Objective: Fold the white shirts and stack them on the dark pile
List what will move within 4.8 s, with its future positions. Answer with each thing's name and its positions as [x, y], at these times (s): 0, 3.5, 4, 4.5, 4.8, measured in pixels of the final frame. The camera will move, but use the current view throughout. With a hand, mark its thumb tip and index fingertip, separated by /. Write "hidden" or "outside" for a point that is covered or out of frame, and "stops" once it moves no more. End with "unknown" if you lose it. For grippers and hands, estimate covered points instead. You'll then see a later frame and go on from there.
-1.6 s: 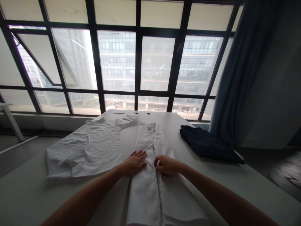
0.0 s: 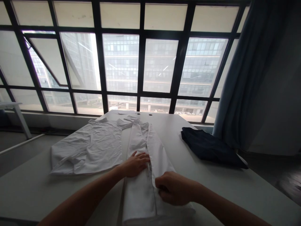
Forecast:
white button-up shirt: [148, 164] [145, 154] [145, 154] stops
left hand: [146, 167]/[152, 162] [150, 129]/[147, 127] [149, 126]/[149, 127] [155, 148]/[156, 142] [154, 143]/[154, 138]

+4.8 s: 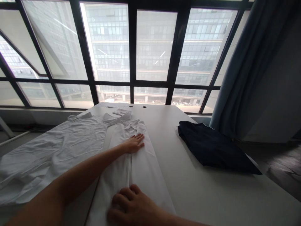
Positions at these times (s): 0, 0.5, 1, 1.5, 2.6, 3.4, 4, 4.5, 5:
white button-up shirt: [131, 163] [133, 157] [131, 157] [132, 157] [133, 162] [134, 159] [136, 163] [134, 169] [132, 153]
left hand: [144, 143]/[145, 136] [147, 128]/[146, 125] [146, 126]/[146, 122] [129, 132]/[127, 127] [123, 148]/[124, 140] [121, 147]/[124, 141] [107, 164]/[117, 154] [110, 187]/[121, 175] unknown
right hand: outside/[111, 214] [105, 221]/[110, 206] unknown

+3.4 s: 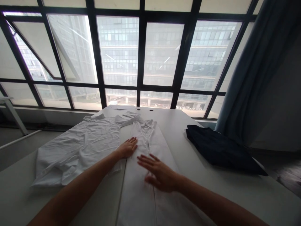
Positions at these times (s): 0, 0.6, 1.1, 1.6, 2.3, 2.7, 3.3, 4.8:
white button-up shirt: [148, 157] [152, 161] [154, 164] [151, 150] [150, 161] [149, 163] [152, 162] [159, 163]
left hand: [137, 146]/[138, 140] [127, 159]/[135, 152] [136, 177]/[142, 168] unknown
right hand: [145, 183]/[137, 164] [176, 157]/[168, 148] [174, 174]/[168, 170] [172, 144]/[170, 154] [167, 152]/[165, 152] [169, 151]/[167, 155] [180, 170]/[175, 153] [172, 154]/[174, 157]

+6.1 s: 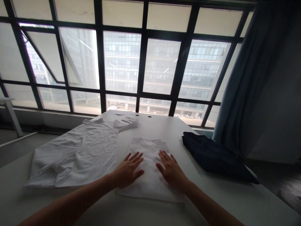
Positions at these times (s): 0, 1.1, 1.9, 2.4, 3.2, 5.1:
white button-up shirt: [150, 166] [149, 166] [151, 187] [154, 187] [146, 166] [211, 149]
left hand: [144, 171]/[145, 159] [141, 170]/[141, 158] [145, 175]/[147, 160] [140, 162]/[139, 152] [151, 179]/[151, 162] [139, 170]/[143, 163]
right hand: [156, 163]/[157, 154] [156, 172]/[151, 167] [153, 174]/[149, 162] [160, 161]/[160, 152] [148, 174]/[144, 163] [195, 133]/[197, 134]

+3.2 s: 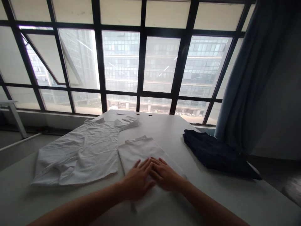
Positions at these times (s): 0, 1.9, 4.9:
white button-up shirt: [147, 164] [212, 147] [220, 155]
white button-up shirt: [84, 150] [84, 150] [145, 165]
left hand: [152, 177]/[152, 160] [141, 168]/[144, 162] [126, 145]/[123, 139]
right hand: [149, 172]/[145, 161] [196, 131]/[198, 132] [204, 126]/[204, 124]

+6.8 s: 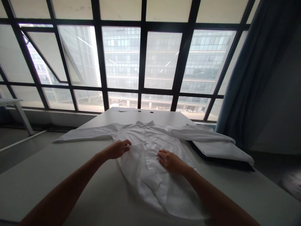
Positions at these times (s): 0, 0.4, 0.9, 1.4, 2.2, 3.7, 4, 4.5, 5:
white button-up shirt: [150, 160] [149, 155] [151, 155] [145, 162] [150, 167] stops
left hand: [130, 148]/[132, 147] [123, 137]/[119, 141] [121, 134]/[119, 130] [122, 155]/[124, 154] [130, 178]/[136, 159] [150, 161]/[145, 161] [152, 157]/[147, 158] [153, 156]/[148, 160] [154, 157]/[148, 161]
right hand: [160, 160]/[157, 155] [160, 158]/[158, 156] [174, 178]/[176, 177] [162, 172]/[161, 167] [168, 175]/[166, 172] [151, 159]/[154, 162] [153, 154]/[153, 158] stops

